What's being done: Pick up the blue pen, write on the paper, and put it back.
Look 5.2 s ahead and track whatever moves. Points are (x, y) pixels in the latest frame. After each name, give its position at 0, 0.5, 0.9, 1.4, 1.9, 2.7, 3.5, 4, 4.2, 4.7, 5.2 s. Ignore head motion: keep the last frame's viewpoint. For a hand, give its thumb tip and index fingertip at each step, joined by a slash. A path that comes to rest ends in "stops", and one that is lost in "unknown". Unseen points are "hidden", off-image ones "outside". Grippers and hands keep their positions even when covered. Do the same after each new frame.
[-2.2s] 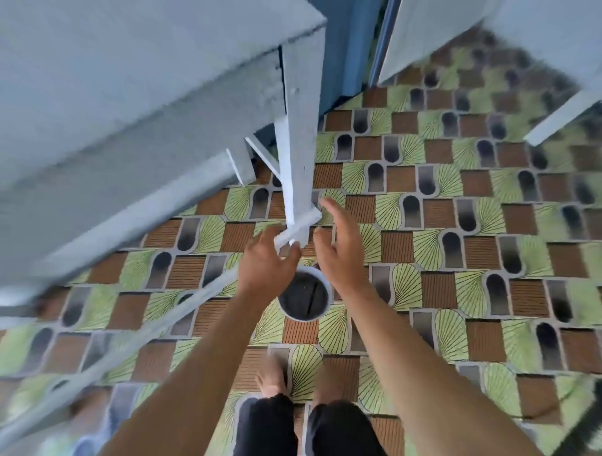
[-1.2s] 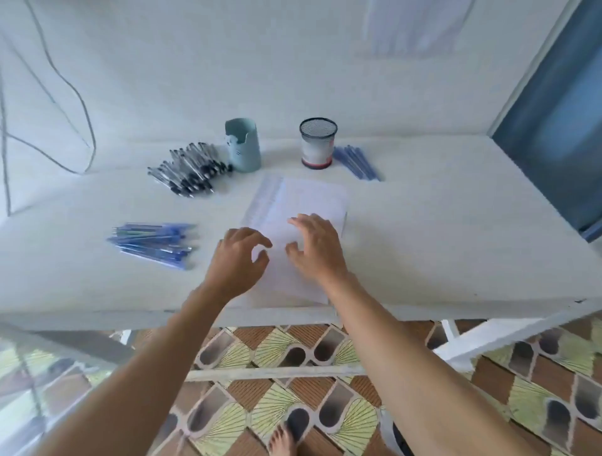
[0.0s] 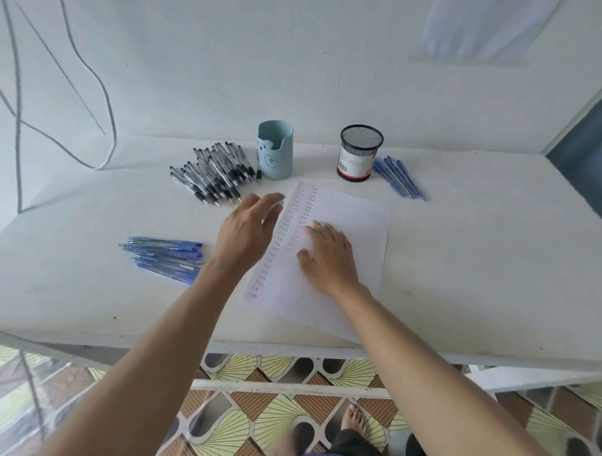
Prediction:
light blue capped pen: hidden (329, 227) (329, 230) (331, 207) (329, 208) (297, 231) (295, 230) (296, 229) (299, 231) (286, 229) (329, 221)
light blue pen cap: hidden (329, 227) (325, 226) hidden hidden (345, 231) stops
left hand: (276, 204)/(280, 193) (310, 233)/(318, 222) (299, 234)/(298, 230) (300, 197)/(306, 214) (283, 194)/(295, 216) (287, 228)/(277, 232) (273, 242)/(267, 240) (275, 242)/(268, 239) (276, 242)/(270, 239) (278, 220)/(269, 221) (289, 222)/(289, 226)
right hand: (305, 248)/(307, 224) (350, 243)/(354, 222) (334, 237)/(330, 209) (320, 225)/(320, 227) (312, 227)/(311, 246) (340, 236)/(339, 219) (309, 268)/(303, 240) (310, 268)/(303, 240) (309, 269)/(303, 240) (317, 263)/(309, 240) (350, 231)/(347, 223)

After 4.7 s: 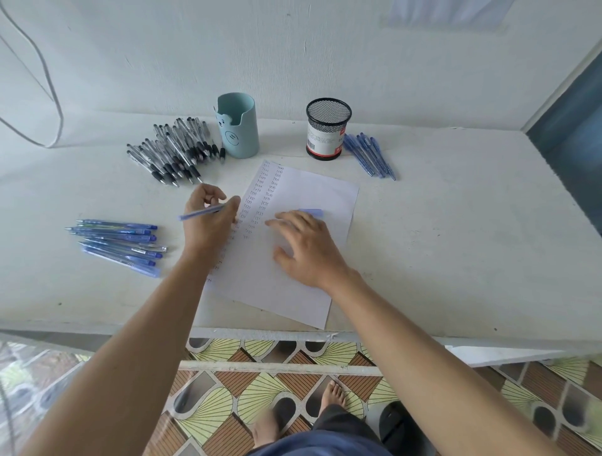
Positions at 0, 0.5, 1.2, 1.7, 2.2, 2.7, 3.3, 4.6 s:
light blue capped pen: (207, 211) (246, 202) (272, 198) (319, 211) (333, 198) (333, 198) (380, 142) (389, 162)
light blue pen cap: (313, 212) (307, 211) (301, 199) (324, 196) (335, 182) (335, 182) (373, 133) (379, 147)
left hand: (236, 201)/(225, 202) (245, 204)/(244, 207) (277, 198)/(263, 211) (296, 231)/(316, 218) (284, 207)/(275, 182) (287, 208)/(275, 184) (287, 208)/(275, 182) (164, 214)/(170, 202)
right hand: (276, 246)/(270, 222) (314, 212)/(312, 205) (315, 200)/(305, 196) (354, 213)/(349, 191) (321, 202)/(339, 207) (362, 177)/(359, 181) (379, 157)/(375, 159) (278, 230)/(279, 208)

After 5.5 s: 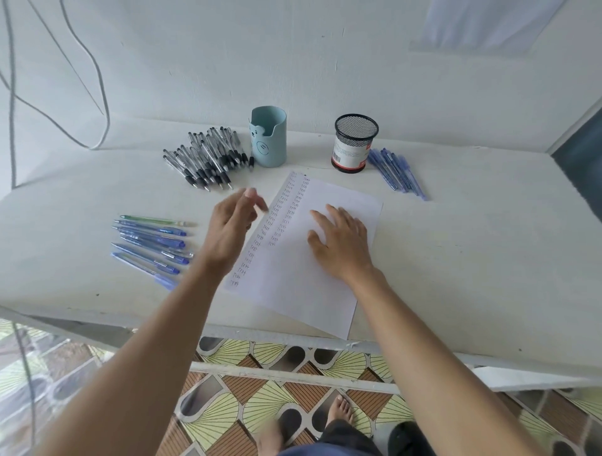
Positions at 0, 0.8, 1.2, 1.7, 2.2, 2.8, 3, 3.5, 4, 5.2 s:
blue retractable pen: (246, 199) (247, 214) (239, 216) (244, 217) (247, 218) (231, 213) (252, 213) (274, 217) (326, 234) (418, 163)
left hand: (252, 190)/(266, 212) (274, 204)/(268, 212) (254, 232)/(242, 230) (254, 234)/(246, 229) (255, 234)/(250, 229) (253, 219)/(249, 206) (253, 189)/(261, 201) (287, 205)/(274, 216) (305, 203)/(300, 194) (296, 210)/(287, 188)
right hand: (314, 231)/(314, 210) (340, 232)/(347, 208) (341, 231)/(347, 207) (341, 232)/(348, 207) (340, 232)/(347, 207) (340, 233)/(347, 208) (341, 232)/(348, 207) (340, 232)/(348, 207) (348, 228)/(351, 212) (428, 177)/(419, 181)

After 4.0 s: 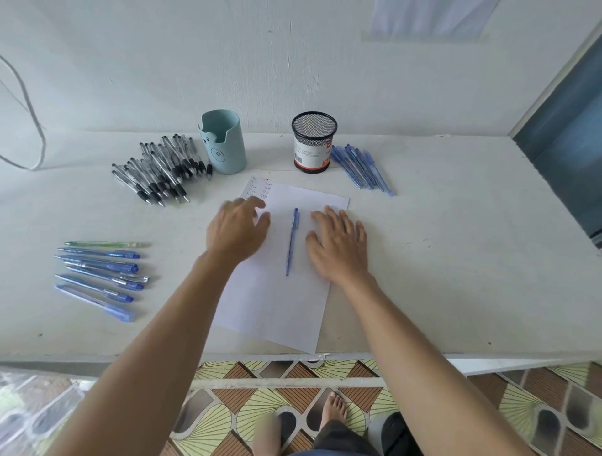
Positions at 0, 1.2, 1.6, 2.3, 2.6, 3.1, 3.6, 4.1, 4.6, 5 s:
blue retractable pen: (293, 241) (381, 160) (378, 162) (387, 165) stops
green pen: (103, 244) (103, 244) (103, 244) (103, 244) (103, 244) (176, 218) (190, 243) (188, 252) (191, 252) (194, 253)
left hand: (266, 211)/(261, 201) (258, 218)/(248, 196) (258, 218)/(248, 196) (198, 228)/(210, 217) (136, 250)/(134, 247) (170, 218)/(167, 211) (215, 241)/(209, 241) (199, 255)/(186, 257) (203, 254)/(189, 256) (205, 256)/(194, 257)
right hand: (313, 232)/(316, 215) (393, 171)/(384, 177) (375, 173)/(378, 179) (276, 249)/(279, 225) stops

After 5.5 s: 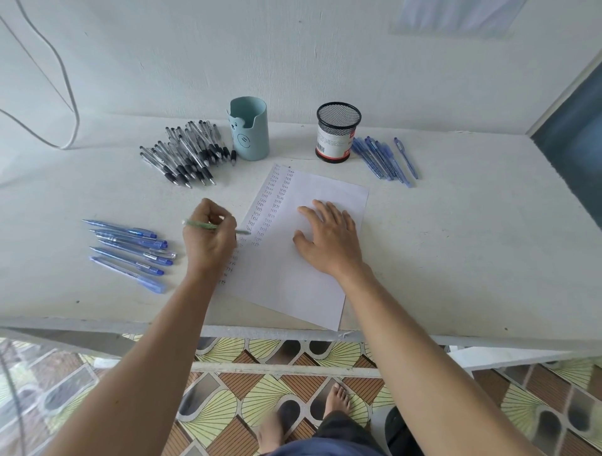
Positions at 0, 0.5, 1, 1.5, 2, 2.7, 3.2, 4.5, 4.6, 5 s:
green pen: (216, 228) (279, 204) (496, 350) (505, 446) (420, 430) hidden hidden hidden hidden hidden
left hand: (229, 223)/(229, 221) (289, 212)/(287, 216) (506, 369)/(489, 375) outside (420, 441)/(412, 439) (451, 442)/(441, 428) (562, 442)/(546, 412) (151, 241)/(155, 224) (153, 248)/(159, 239) (161, 229)/(169, 219)
right hand: (300, 232)/(302, 207) (335, 218)/(337, 198) (563, 356)/(568, 319) outside/(551, 428) (456, 434)/(462, 420) (476, 444)/(480, 427) outside/(594, 405) (280, 239)/(278, 214) stops

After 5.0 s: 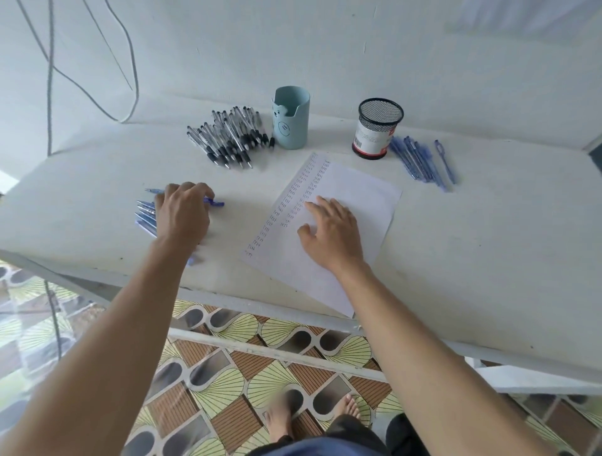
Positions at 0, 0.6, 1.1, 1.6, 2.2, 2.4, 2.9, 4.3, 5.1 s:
blue retractable pen: (193, 200) (242, 168) (244, 196) (261, 195) (259, 196) (258, 197) (262, 199) (340, 203) (365, 202)
left hand: (199, 203)/(206, 195) (240, 170)/(247, 168) (236, 158)/(254, 178) (290, 193)/(281, 196) (268, 213)/(262, 208) (268, 212)/(260, 208) (270, 213)/(263, 208) (341, 202)/(335, 192) (314, 185)/(310, 170)
right hand: (307, 226)/(309, 203) (307, 224)/(311, 200) (308, 223)/(310, 200) (309, 225)/(311, 200) (308, 227)/(311, 201) (308, 227)/(311, 201) (308, 227)/(311, 201) (367, 218)/(373, 196) (371, 201)/(371, 204)

